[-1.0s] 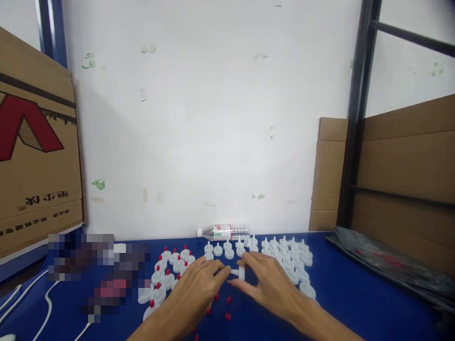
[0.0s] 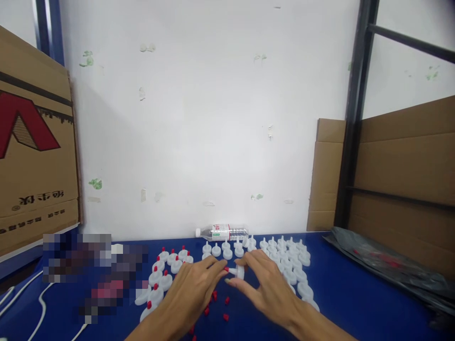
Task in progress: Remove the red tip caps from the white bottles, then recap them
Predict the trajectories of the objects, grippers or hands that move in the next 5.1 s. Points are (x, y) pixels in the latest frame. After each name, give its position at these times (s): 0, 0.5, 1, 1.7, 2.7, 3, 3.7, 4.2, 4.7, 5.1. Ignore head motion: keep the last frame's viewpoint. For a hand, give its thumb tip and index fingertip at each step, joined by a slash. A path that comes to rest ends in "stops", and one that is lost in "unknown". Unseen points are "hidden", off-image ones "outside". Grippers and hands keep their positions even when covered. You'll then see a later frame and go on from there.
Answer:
white plastic nozzle lid: (239, 272) (243, 279) (210, 264) hidden hidden hidden hidden hidden hidden hidden
white plastic nozzle lid: (239, 252) (239, 252) (239, 252) (239, 252) (240, 267) (241, 275) (236, 270) (236, 274) (234, 271) (191, 277)
small red tip cap: (226, 270) (232, 277) hidden hidden hidden hidden hidden hidden hidden hidden
left hand: (221, 271)/(227, 271) (227, 275)/(226, 296) (207, 253)/(201, 267) (191, 292)/(178, 303) (183, 289)/(190, 296) (198, 269)/(198, 278) (221, 267)/(226, 269) (224, 268)/(229, 274) (222, 261)/(222, 275) (188, 262)/(178, 272)
right hand: (231, 281)/(236, 271) (235, 289)/(238, 274) (243, 262)/(236, 257) (243, 259)/(236, 261) (241, 265)/(235, 260) (239, 283)/(237, 268) (233, 284)/(229, 264) (234, 287)/(228, 263) (232, 287)/(226, 256) (234, 279)/(224, 264)

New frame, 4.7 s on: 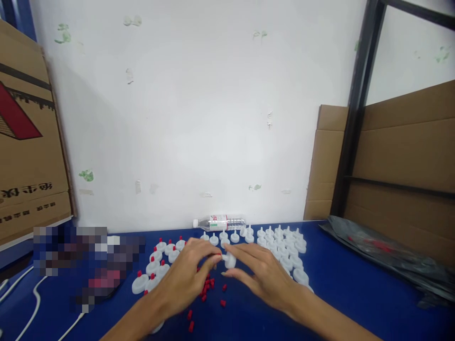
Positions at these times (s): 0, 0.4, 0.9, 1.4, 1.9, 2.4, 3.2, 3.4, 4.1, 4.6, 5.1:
white plastic nozzle lid: (230, 260) (187, 267) (181, 274) hidden hidden hidden hidden hidden hidden hidden hidden
white plastic nozzle lid: (235, 238) (235, 238) (235, 238) (235, 238) (234, 238) (234, 255) (233, 261) (232, 264) (231, 264) (230, 256) (232, 255)
left hand: (217, 251)/(218, 264) (184, 253)/(173, 263) (180, 261)/(169, 266) (187, 253)/(183, 266) (189, 260)/(189, 268) (189, 267)/(187, 273) (201, 252)/(206, 254) (211, 258)/(217, 259) (218, 265)/(227, 271) (220, 260)/(223, 263) (219, 259)/(224, 266)
right hand: (228, 276)/(221, 247) (230, 268)/(220, 254) (231, 268)/(220, 267) (236, 255)/(232, 240) (233, 259)/(228, 239) (237, 270)/(229, 257) (244, 263)/(227, 269) (248, 265)/(225, 271) (252, 270)/(223, 276) (236, 264)/(232, 267) (242, 260)/(233, 269)

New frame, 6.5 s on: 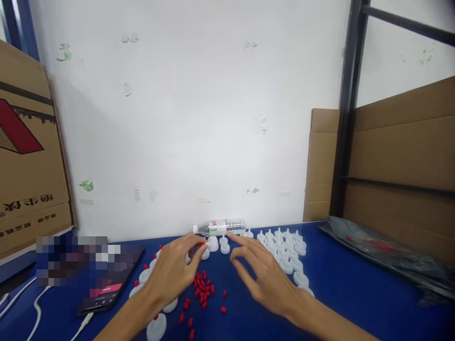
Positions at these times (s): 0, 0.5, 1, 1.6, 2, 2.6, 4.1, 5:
white plastic nozzle lid: (203, 252) (187, 274) (184, 276) (186, 273) (186, 276) (186, 276) hidden hidden
white plastic nozzle lid: (225, 248) (225, 248) (225, 248) (225, 248) (225, 248) (225, 248) (221, 270) (224, 262)
left hand: (205, 246)/(207, 251) (182, 265)/(176, 276) (182, 264)/(176, 277) (182, 265)/(182, 272) (183, 266)/(181, 275) (187, 262)/(187, 265) (211, 255)/(218, 257) (214, 260)/(219, 263)
right hand: (238, 262)/(232, 263) (239, 265)/(231, 269) (239, 267)/(230, 271) (239, 269)/(230, 274) (239, 269)/(230, 275) (240, 262)/(232, 265) (225, 278)/(220, 276) (233, 271)/(225, 272)

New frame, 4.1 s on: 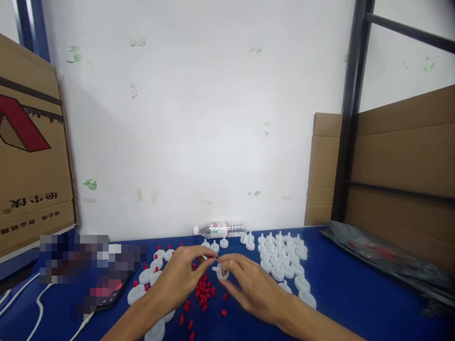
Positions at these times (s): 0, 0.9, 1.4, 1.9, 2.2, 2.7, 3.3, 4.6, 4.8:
white plastic nozzle lid: (222, 272) (225, 264) (224, 272) (188, 241) (167, 252) (165, 257) hidden hidden hidden
white plastic nozzle lid: (224, 243) (224, 243) (224, 243) (224, 243) (224, 243) (224, 243) (224, 243) (238, 252) (235, 254)
left hand: (212, 257)/(219, 259) (215, 262)/(219, 265) (214, 269)/(211, 290) (179, 243)/(182, 249) (159, 246)/(159, 255) (156, 253)/(163, 260) (164, 264)/(174, 265) (228, 296)/(225, 306) (225, 292)/(226, 300)
right hand: (225, 281)/(221, 278) (234, 274)/(226, 274) (246, 278)/(231, 290) (233, 268)/(217, 251) (234, 270)/(215, 254) (233, 268)/(215, 255) (233, 273)/(217, 267) (238, 257)/(233, 256) (237, 261)/(230, 254)

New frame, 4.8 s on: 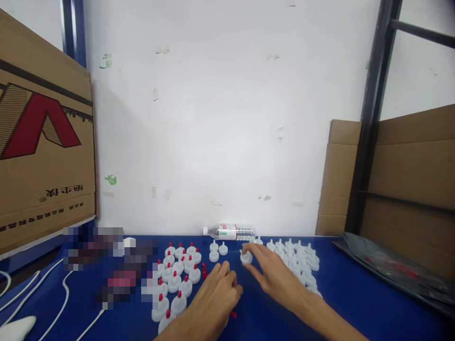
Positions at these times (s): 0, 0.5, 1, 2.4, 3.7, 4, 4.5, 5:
white plastic nozzle lid: (246, 257) (242, 268) (243, 269) (241, 269) (240, 250) stops
small red tip cap: hidden (227, 252) (236, 265) hidden (240, 242) stops
left hand: (235, 294)/(236, 302) (224, 253)/(230, 253) (233, 267)/(240, 268) (230, 271)/(237, 279) (237, 310)/(237, 316) (232, 286)/(233, 295) (228, 273)/(230, 280) (219, 258)/(225, 264)
right hand: (249, 264)/(242, 256) (245, 275)/(238, 265) (244, 277)/(240, 270) (242, 278)/(246, 290) (243, 273)/(241, 275) (253, 260)/(251, 255) (255, 259)/(253, 250) (256, 249)/(255, 240)

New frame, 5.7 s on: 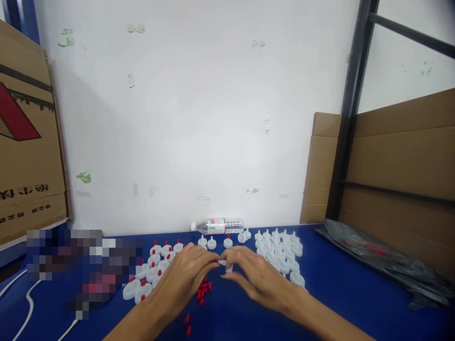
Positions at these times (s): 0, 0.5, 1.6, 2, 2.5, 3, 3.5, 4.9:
white plastic nozzle lid: hidden hidden hidden hidden hidden (235, 250) (232, 255) (226, 273)
small red tip cap: (218, 261) hidden (234, 250) hidden hidden hidden hidden hidden
left hand: (217, 261)/(221, 263) (218, 263)/(213, 284) (202, 260)/(204, 243) (200, 260)/(212, 249) (208, 247)/(219, 238) (214, 285)/(215, 285) (215, 264)/(216, 271) (218, 267)/(216, 287)
right hand: (228, 276)/(225, 271) (239, 274)/(233, 287) (246, 270)/(227, 255) (246, 266)/(225, 252) (230, 275)/(214, 262) (236, 259)/(227, 261) (233, 264)/(232, 259) (243, 284)/(234, 292)

